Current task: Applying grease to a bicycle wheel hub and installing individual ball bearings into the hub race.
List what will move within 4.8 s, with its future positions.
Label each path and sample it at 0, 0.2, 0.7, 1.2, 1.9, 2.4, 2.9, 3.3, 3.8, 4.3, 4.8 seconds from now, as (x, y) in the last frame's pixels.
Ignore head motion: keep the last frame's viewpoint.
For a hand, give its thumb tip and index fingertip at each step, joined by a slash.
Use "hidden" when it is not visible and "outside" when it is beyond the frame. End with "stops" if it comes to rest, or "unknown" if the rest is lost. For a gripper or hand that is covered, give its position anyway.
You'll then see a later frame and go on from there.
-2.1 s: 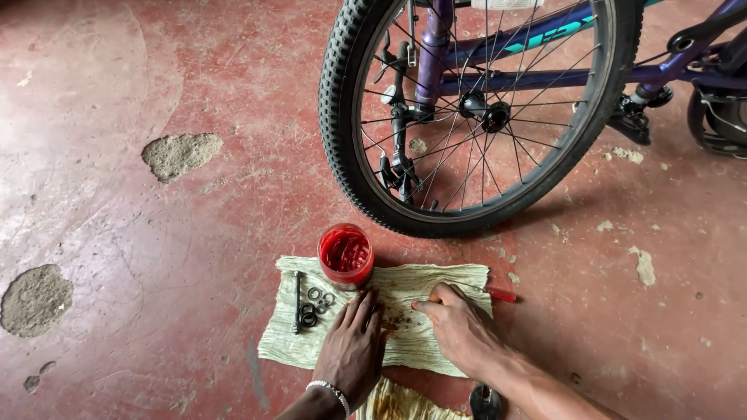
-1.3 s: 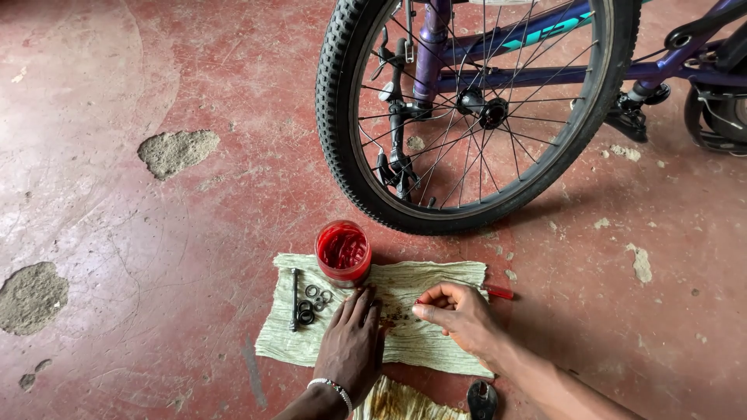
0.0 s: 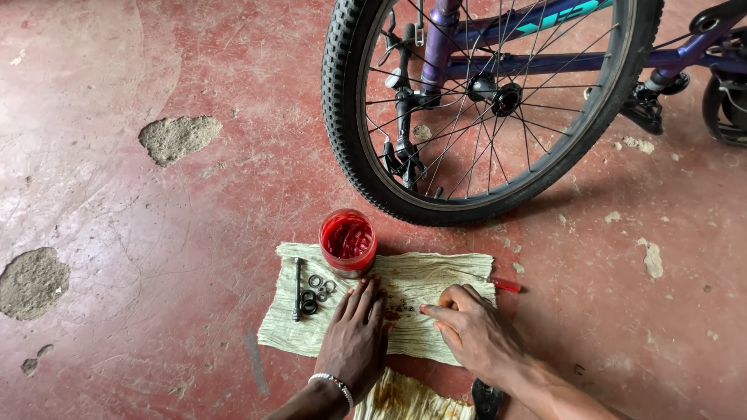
bicycle wheel with black knobby tire: (491, 85) (491, 85) (491, 85) (491, 85) (491, 85) (491, 85) (491, 85) (491, 85) (491, 85) (477, 76) (473, 85)
small greased ball bearings: hidden hidden (428, 298) (427, 291) (432, 286) (431, 278) (431, 281) (441, 276) (496, 220) (542, 134) (515, 131)
left hand: (388, 325)/(378, 295) (386, 326)/(378, 297) (387, 330)/(377, 299) (389, 328)/(379, 299) (396, 329)/(379, 302) (395, 328)/(379, 301) (398, 328)/(381, 303) (391, 328)/(377, 300) (374, 186)/(319, 165) (356, 80)/(340, 62) (360, 158)/(346, 137)
right hand: (439, 323)/(422, 311) (441, 326)/(419, 313) (429, 314)/(430, 302) (439, 284)/(429, 294) (434, 297)/(431, 292) (446, 276)/(428, 286) (440, 289)/(429, 289) (461, 263)/(441, 280) (525, 216)/(496, 223) (545, 160)/(536, 143) (519, 163)/(515, 135)

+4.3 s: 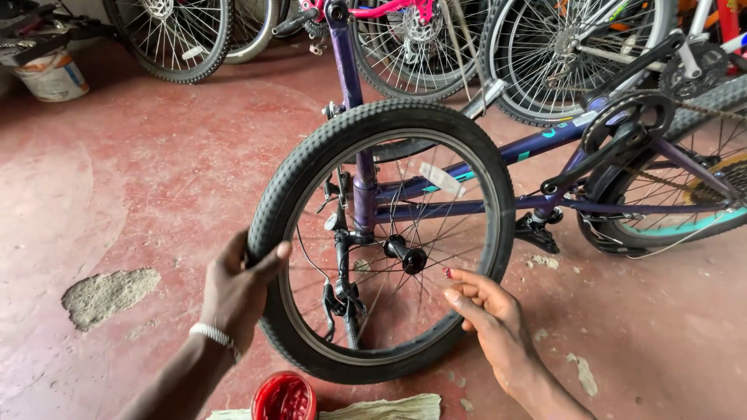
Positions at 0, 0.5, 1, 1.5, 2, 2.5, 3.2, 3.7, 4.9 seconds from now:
small greased ball bearings: (448, 273) (428, 271) (420, 269) hidden hidden hidden hidden hidden hidden
left hand: (288, 252)/(277, 233) (298, 311)/(287, 289) (299, 227)/(272, 186) (288, 303)/(274, 302) (293, 322)/(287, 321) (295, 324)/(286, 328) (295, 323)/(286, 330) (296, 321)/(286, 333) (300, 323)/(289, 335)
right hand: (452, 297)/(447, 278) (434, 300)/(430, 273) (432, 301)/(423, 268) (435, 296)/(422, 259) (428, 301)/(418, 266) (420, 300)/(414, 273) (426, 301)/(420, 276) (422, 301)/(416, 267) (400, 311)/(420, 269)

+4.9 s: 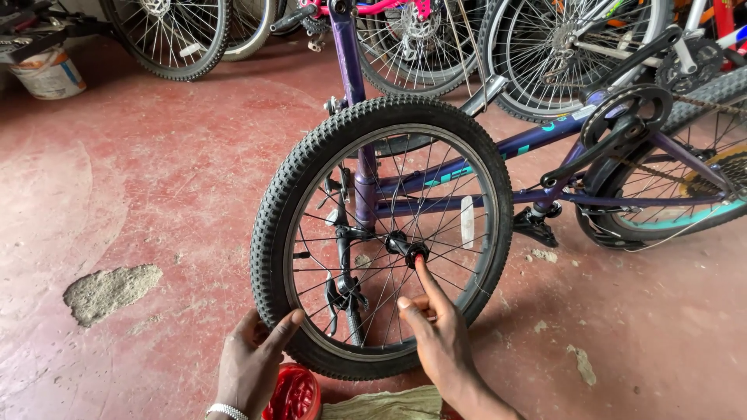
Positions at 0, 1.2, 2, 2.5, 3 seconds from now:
left hand: (301, 316)/(291, 328) (300, 314)/(288, 324) outside outside outside
right hand: (401, 302)/(420, 260) (412, 299)/(413, 265) outside/(375, 412) outside outside

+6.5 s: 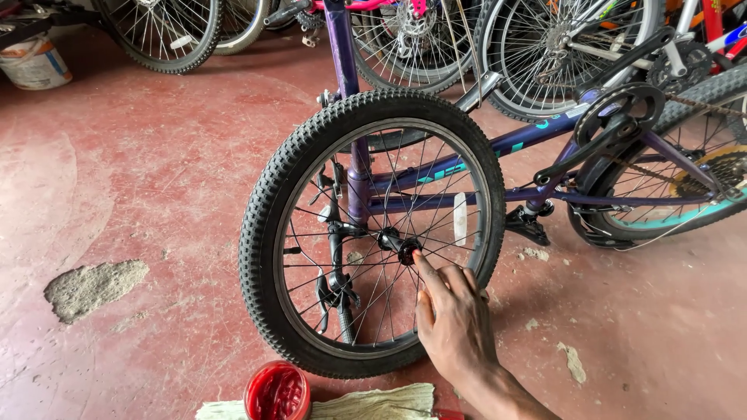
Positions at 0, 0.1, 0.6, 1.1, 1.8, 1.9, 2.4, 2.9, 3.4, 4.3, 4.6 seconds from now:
jar of red grease: (278, 393) (278, 393) (278, 393) (278, 393) (267, 399) (269, 399) (269, 416) (262, 413) (264, 398) stops
right hand: (424, 295)/(419, 254) (422, 299)/(416, 258) (408, 303)/(411, 262) (396, 314)/(386, 289) outside/(284, 395) outside/(286, 399) outside/(296, 408) outside/(294, 401) (364, 412)/(356, 401) outside outside

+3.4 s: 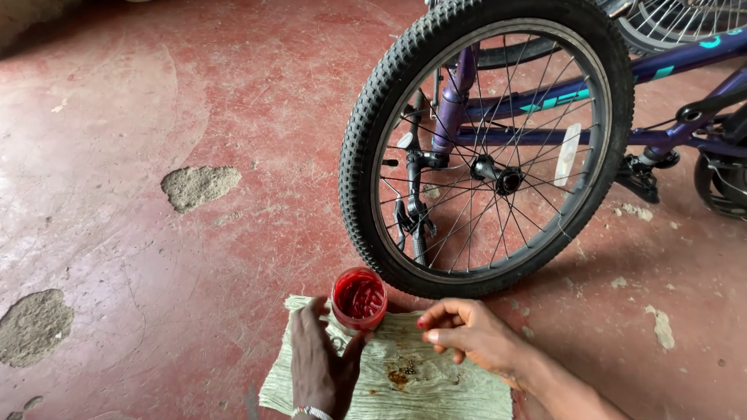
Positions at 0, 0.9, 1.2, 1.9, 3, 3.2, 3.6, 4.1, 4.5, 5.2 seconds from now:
bicycle wheel with black knobby tire: (488, 145) (488, 145) (488, 145) (488, 145) (488, 145) (488, 145) (487, 151) (488, 132) (475, 142) (498, 128)
left hand: (368, 335)/(328, 302) (395, 396)/(387, 346) (394, 396)/(385, 349) (392, 399)/(385, 352) (394, 396)/(386, 354) (413, 348)/(395, 326) (373, 246)/(355, 210) (370, 172)/(319, 122) (336, 211)/(311, 156) (362, 152)/(338, 130)
right hand: (431, 338)/(421, 328) (443, 361)/(413, 353) (442, 364)/(417, 355) (428, 373)/(426, 355) (425, 340)/(422, 345) (457, 308)/(439, 328) (474, 299)/(457, 318) (516, 257)/(495, 266) (508, 226)/(496, 205) (518, 215)/(515, 174)

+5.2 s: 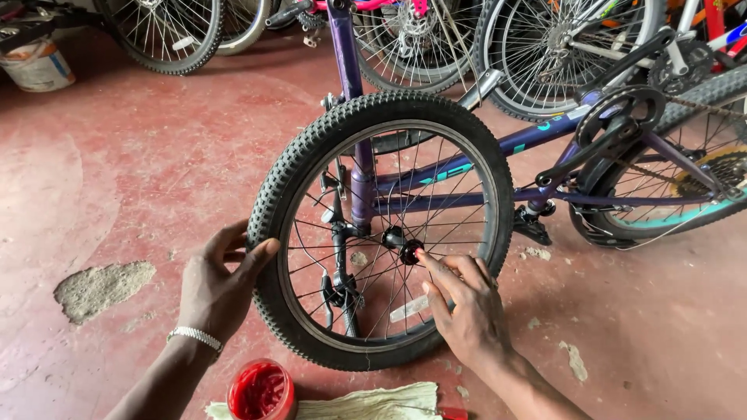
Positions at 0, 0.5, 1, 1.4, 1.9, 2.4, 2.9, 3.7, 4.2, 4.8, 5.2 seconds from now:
jar of red grease: (261, 392) (261, 392) (261, 392) (261, 392) (261, 392) (265, 397) (290, 401) (296, 386) (264, 375) stops
left hand: (277, 249)/(255, 227) (274, 284)/(255, 273) (277, 289)/(253, 269) (279, 299)/(260, 290) (244, 336)/(252, 331) outside/(276, 359) outside/(296, 363) outside/(281, 357) outside outside outside
right hand: (428, 286)/(420, 251) (436, 288)/(414, 254) (430, 302)/(412, 262) (416, 302)/(412, 257) (345, 372)/(331, 349) (330, 411)/(306, 389) (358, 395)/(345, 404) (363, 416)/(334, 389) outside outside outside

